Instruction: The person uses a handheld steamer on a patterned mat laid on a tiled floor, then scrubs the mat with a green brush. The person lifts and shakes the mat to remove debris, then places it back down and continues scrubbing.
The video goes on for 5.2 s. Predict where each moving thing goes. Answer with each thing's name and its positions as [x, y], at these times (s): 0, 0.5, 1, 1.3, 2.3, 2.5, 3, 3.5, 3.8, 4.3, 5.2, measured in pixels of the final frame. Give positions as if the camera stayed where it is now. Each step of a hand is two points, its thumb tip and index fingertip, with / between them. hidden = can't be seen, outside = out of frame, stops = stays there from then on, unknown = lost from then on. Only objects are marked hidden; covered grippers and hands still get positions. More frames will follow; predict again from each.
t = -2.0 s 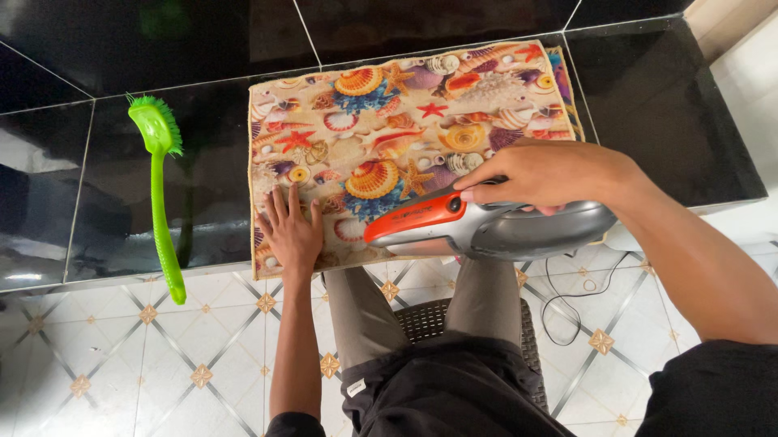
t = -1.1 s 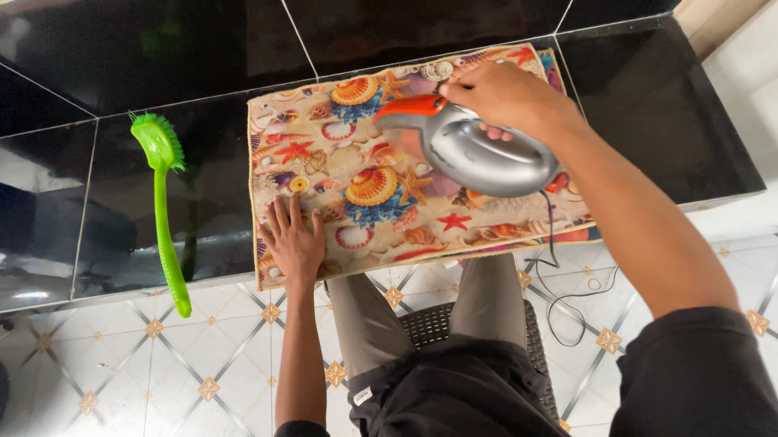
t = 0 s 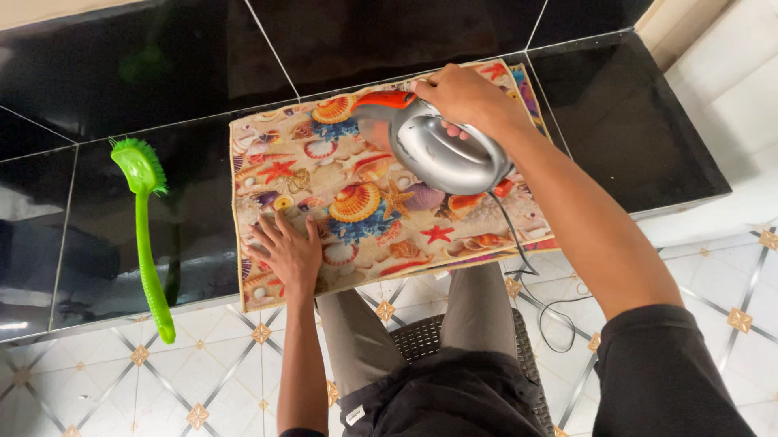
silver and orange handheld steamer: [435, 142] [446, 146] [434, 131] [427, 128] [434, 123] [451, 144] [457, 136] [447, 131] [478, 148] [483, 170] [494, 179]
left hand: [308, 219]/[273, 211] [308, 218]/[272, 210] [324, 208]/[314, 190] stops
right hand: [416, 85]/[420, 100] [418, 89]/[431, 113] [409, 70]/[434, 109] [402, 66]/[430, 105] [409, 64]/[435, 103] [419, 96]/[430, 105] [431, 80]/[438, 95] [423, 76]/[433, 95] [450, 99]/[461, 117] [454, 126]/[453, 136] [456, 143]/[454, 150]

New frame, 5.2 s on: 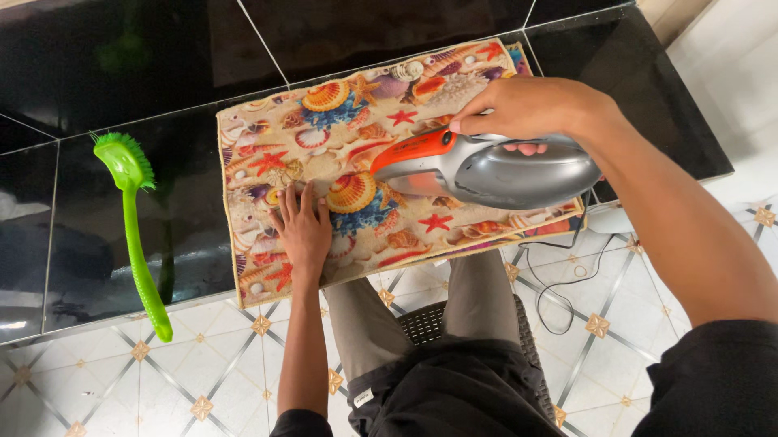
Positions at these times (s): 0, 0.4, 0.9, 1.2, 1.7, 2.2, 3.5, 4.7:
silver and orange handheld steamer: [496, 166] [483, 176] [507, 202] [513, 222] [500, 148] [475, 105] [446, 103] [494, 136]
right hand: [456, 128]/[454, 136] [443, 141]/[440, 147] [468, 177]/[465, 167] [466, 199]/[463, 190] [470, 98]/[478, 112] [447, 47]/[461, 66] [418, 52]/[426, 64] [466, 82]/[471, 98]

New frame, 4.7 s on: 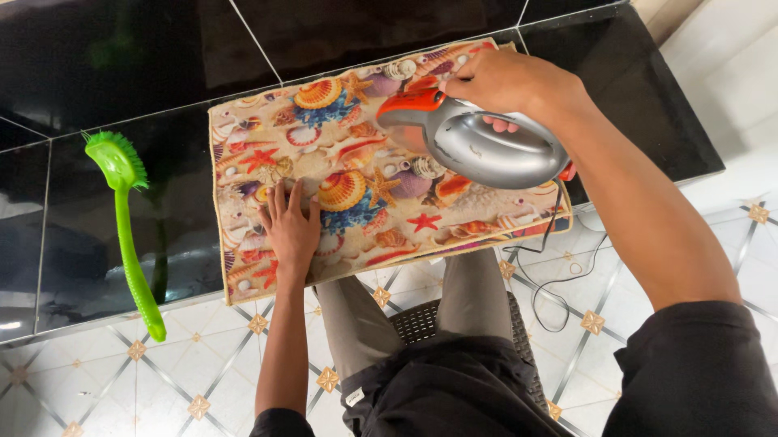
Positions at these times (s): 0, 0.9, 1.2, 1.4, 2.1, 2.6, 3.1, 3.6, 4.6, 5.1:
silver and orange handheld steamer: [478, 138] [484, 161] [505, 175] [491, 168] [511, 200] [458, 176] [515, 213] [472, 209] [494, 241] [503, 236]
right hand: [449, 85]/[456, 101] [455, 118]/[453, 122] [474, 126]/[479, 137] [466, 116]/[471, 130] [482, 154]/[485, 157] [437, 131]/[435, 136] [487, 175]/[502, 181] [449, 173]/[448, 168] [465, 209]/[464, 195] [471, 211]/[471, 199]

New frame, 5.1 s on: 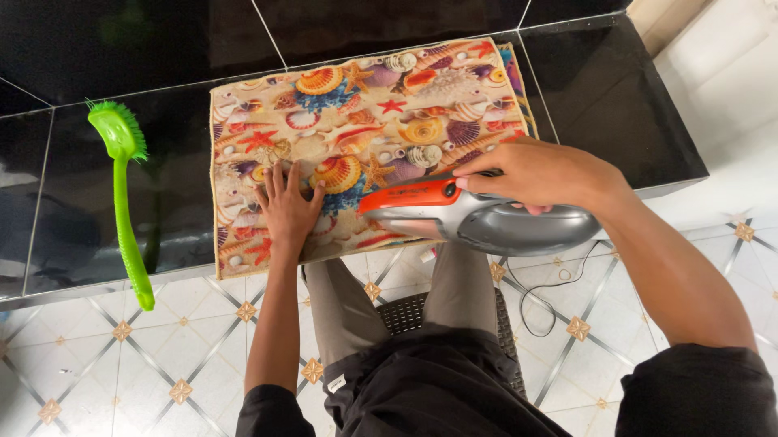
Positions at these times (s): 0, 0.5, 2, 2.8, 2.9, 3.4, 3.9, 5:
silver and orange handheld steamer: [487, 214] [514, 233] [455, 109] [492, 102] [482, 97] [495, 108] [476, 87] [487, 85]
left hand: [321, 184]/[294, 161] [321, 184]/[294, 160] [379, 177]/[358, 148] stops
right hand: [458, 186]/[460, 178] [487, 202]/[487, 195] [437, 53]/[441, 75] [477, 44]/[478, 61] [468, 41]/[466, 55] [475, 53]/[487, 79] [458, 29]/[461, 48] [472, 25]/[478, 47]

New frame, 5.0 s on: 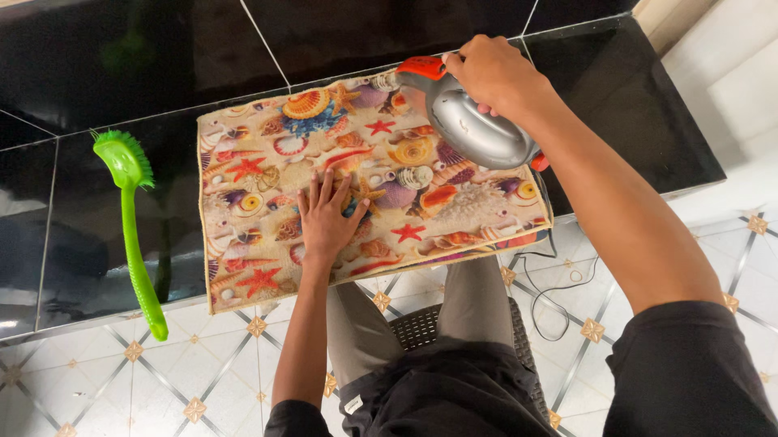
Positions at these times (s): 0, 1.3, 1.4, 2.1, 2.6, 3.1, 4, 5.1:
silver and orange handheld steamer: [469, 114] [518, 128] [526, 134] [499, 114] [515, 125] [508, 112] [517, 110] [549, 140]
right hand: [449, 56]/[458, 76] [505, 72]/[516, 101] [512, 82]/[523, 109] [486, 56]/[494, 87] [506, 68]/[510, 89] [501, 56]/[506, 86] [511, 44]/[519, 76] [544, 82]/[549, 107]

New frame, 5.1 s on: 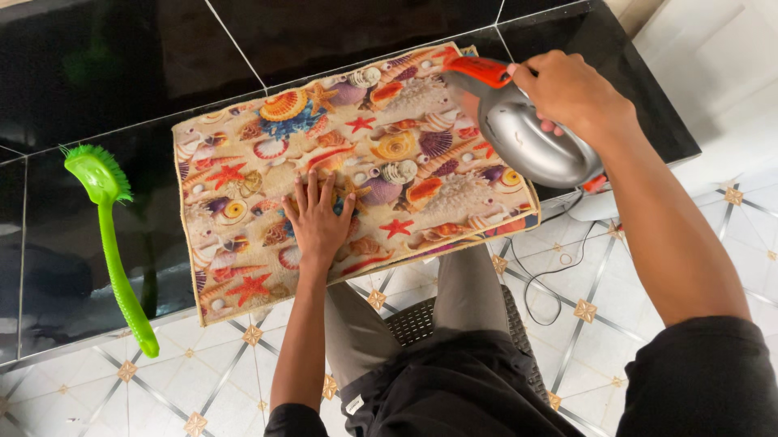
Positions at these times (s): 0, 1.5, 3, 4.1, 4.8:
silver and orange handheld steamer: [526, 126] [453, 165] [472, 231] [509, 248] [536, 239]
left hand: [352, 197]/[329, 173] [349, 198]/[328, 175] [336, 196]/[330, 174] stops
right hand: [517, 68]/[524, 94] [427, 138]/[425, 126] [450, 233]/[446, 212] [487, 227]/[489, 209] [512, 198]/[518, 197]

